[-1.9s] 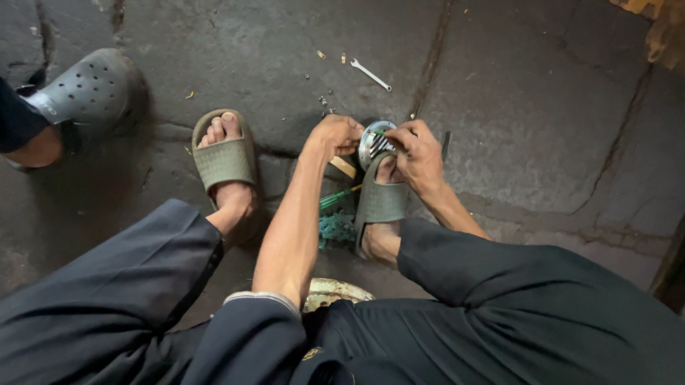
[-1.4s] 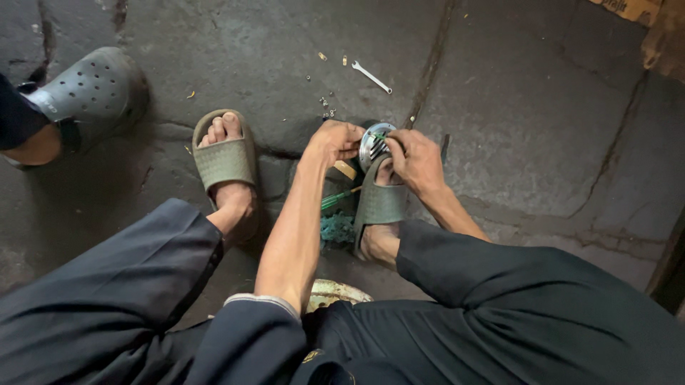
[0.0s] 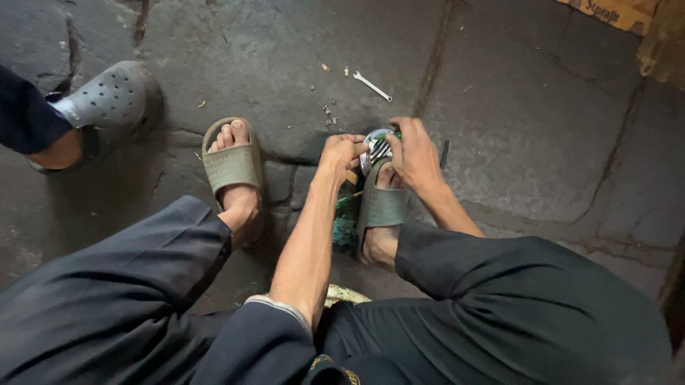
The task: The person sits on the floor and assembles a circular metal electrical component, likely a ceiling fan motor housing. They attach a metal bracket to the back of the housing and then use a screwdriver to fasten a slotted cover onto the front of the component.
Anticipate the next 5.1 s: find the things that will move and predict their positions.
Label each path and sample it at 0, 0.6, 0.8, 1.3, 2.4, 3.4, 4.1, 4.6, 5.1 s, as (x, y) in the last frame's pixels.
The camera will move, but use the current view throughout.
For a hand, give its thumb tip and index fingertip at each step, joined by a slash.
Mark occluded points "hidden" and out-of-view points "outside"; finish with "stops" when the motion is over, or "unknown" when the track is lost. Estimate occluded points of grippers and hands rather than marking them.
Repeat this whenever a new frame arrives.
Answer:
right hand: (390, 138)/(395, 122) (388, 140)/(397, 127) (388, 132)/(402, 132) (389, 133)/(400, 132) (389, 139)/(398, 138) (386, 139)/(395, 133) (386, 134)/(399, 140) stops

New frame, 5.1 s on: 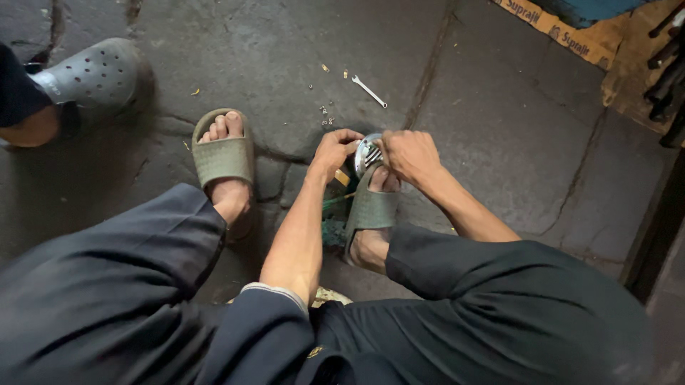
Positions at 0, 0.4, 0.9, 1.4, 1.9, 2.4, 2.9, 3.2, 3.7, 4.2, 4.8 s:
small green screwdriver: (376, 143) (381, 141) (379, 143) (381, 143) (381, 143) (379, 143) (380, 143) (375, 144) (377, 139) (382, 139) (400, 141)
left hand: (359, 143)/(363, 140) (360, 143)/(364, 140) (360, 143)/(364, 139) (360, 144)/(364, 139) (361, 142)/(364, 137) (360, 141)/(364, 137) (359, 139)/(361, 133) (360, 145)/(360, 137) (360, 139)/(357, 131) (360, 139)/(358, 128) (359, 138)/(358, 124)
right hand: (377, 146)/(391, 147) (383, 147)/(390, 139) (380, 150)/(385, 140) (387, 148)/(388, 139) (383, 150)/(385, 139) (382, 148)/(385, 139) (387, 147)/(388, 138) (377, 144)/(384, 144) (383, 140)/(387, 142) (388, 143)/(393, 141) (404, 145)/(409, 141)

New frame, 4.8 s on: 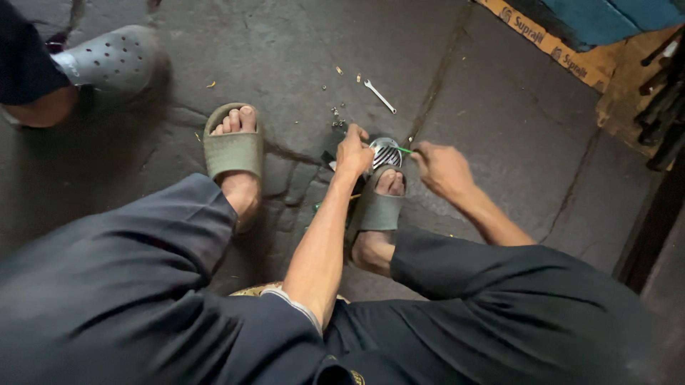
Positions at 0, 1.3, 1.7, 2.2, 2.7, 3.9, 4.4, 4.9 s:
small green screwdriver: (408, 151) (390, 141) stops
left hand: (364, 146)/(363, 132) (378, 144)/(371, 137) (383, 149)/(376, 132) (385, 144)/(373, 135) (382, 144)/(372, 136) stops
right hand: (411, 154)/(416, 151) (399, 152)/(402, 140) (404, 156)/(405, 145) (406, 153)/(405, 142) (405, 150)/(404, 142) (402, 139)/(403, 141) (395, 143)/(401, 145) (398, 150)/(401, 145)

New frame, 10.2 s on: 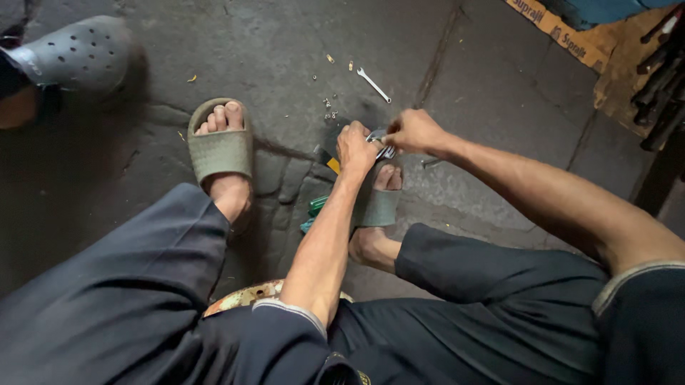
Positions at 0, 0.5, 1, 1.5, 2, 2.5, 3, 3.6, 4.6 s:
round chrome housing with slotted cover: (382, 147) (384, 147) (397, 141) stops
small green screwdriver: (384, 139) (425, 138) (458, 159) (424, 178) (418, 191) (406, 181) (401, 182) (400, 186) (424, 145)
left hand: (380, 139)/(366, 133) (370, 135)/(361, 124) (333, 125)/(328, 120) (342, 129)/(337, 125) (342, 122)/(340, 118) (333, 124)/(331, 121) (326, 120)/(322, 115) (329, 119)/(327, 107) (400, 134)/(397, 139)
right hand: (385, 140)/(391, 139) (438, 154)/(436, 140) (450, 166)/(460, 154) (419, 181)/(427, 180) (397, 185)/(394, 176) (401, 197)/(394, 195) (399, 201)/(391, 190) (393, 202)/(388, 194) (404, 142)/(405, 139)

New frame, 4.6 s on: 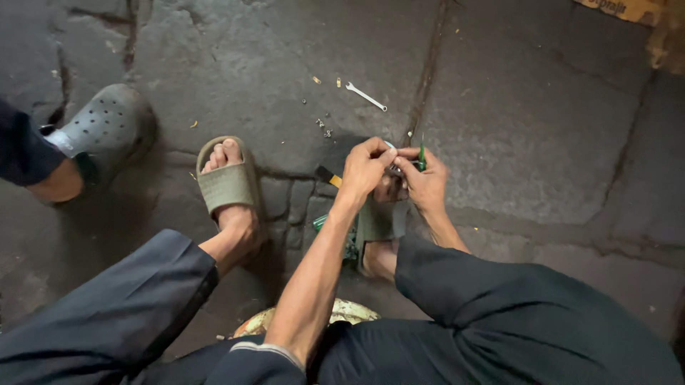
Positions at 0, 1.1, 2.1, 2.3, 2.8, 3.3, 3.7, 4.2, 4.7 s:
round chrome housing with slotted cover: (392, 163) (380, 162) (377, 169) (378, 168) (379, 166) (379, 164) stops
small green screwdriver: (422, 157) (473, 171) (411, 143) (414, 140) (416, 140) (415, 137) (418, 133) (408, 131) (403, 126)
left hand: (393, 150)/(392, 155) (357, 159)/(360, 153) (358, 164)/(358, 157) (330, 146)/(332, 145) (324, 144)/(323, 138) (333, 141)/(333, 127) (333, 136)/(331, 127) (378, 129)/(379, 122) (383, 134)/(384, 133)
right hand: (399, 157)/(400, 153) (445, 174)/(447, 170) (397, 154)/(399, 148) (399, 152)/(401, 148) (401, 153)/(403, 148) (401, 150)/(403, 145) (400, 147)/(401, 144) (396, 145)/(402, 140) (393, 145)/(397, 137)

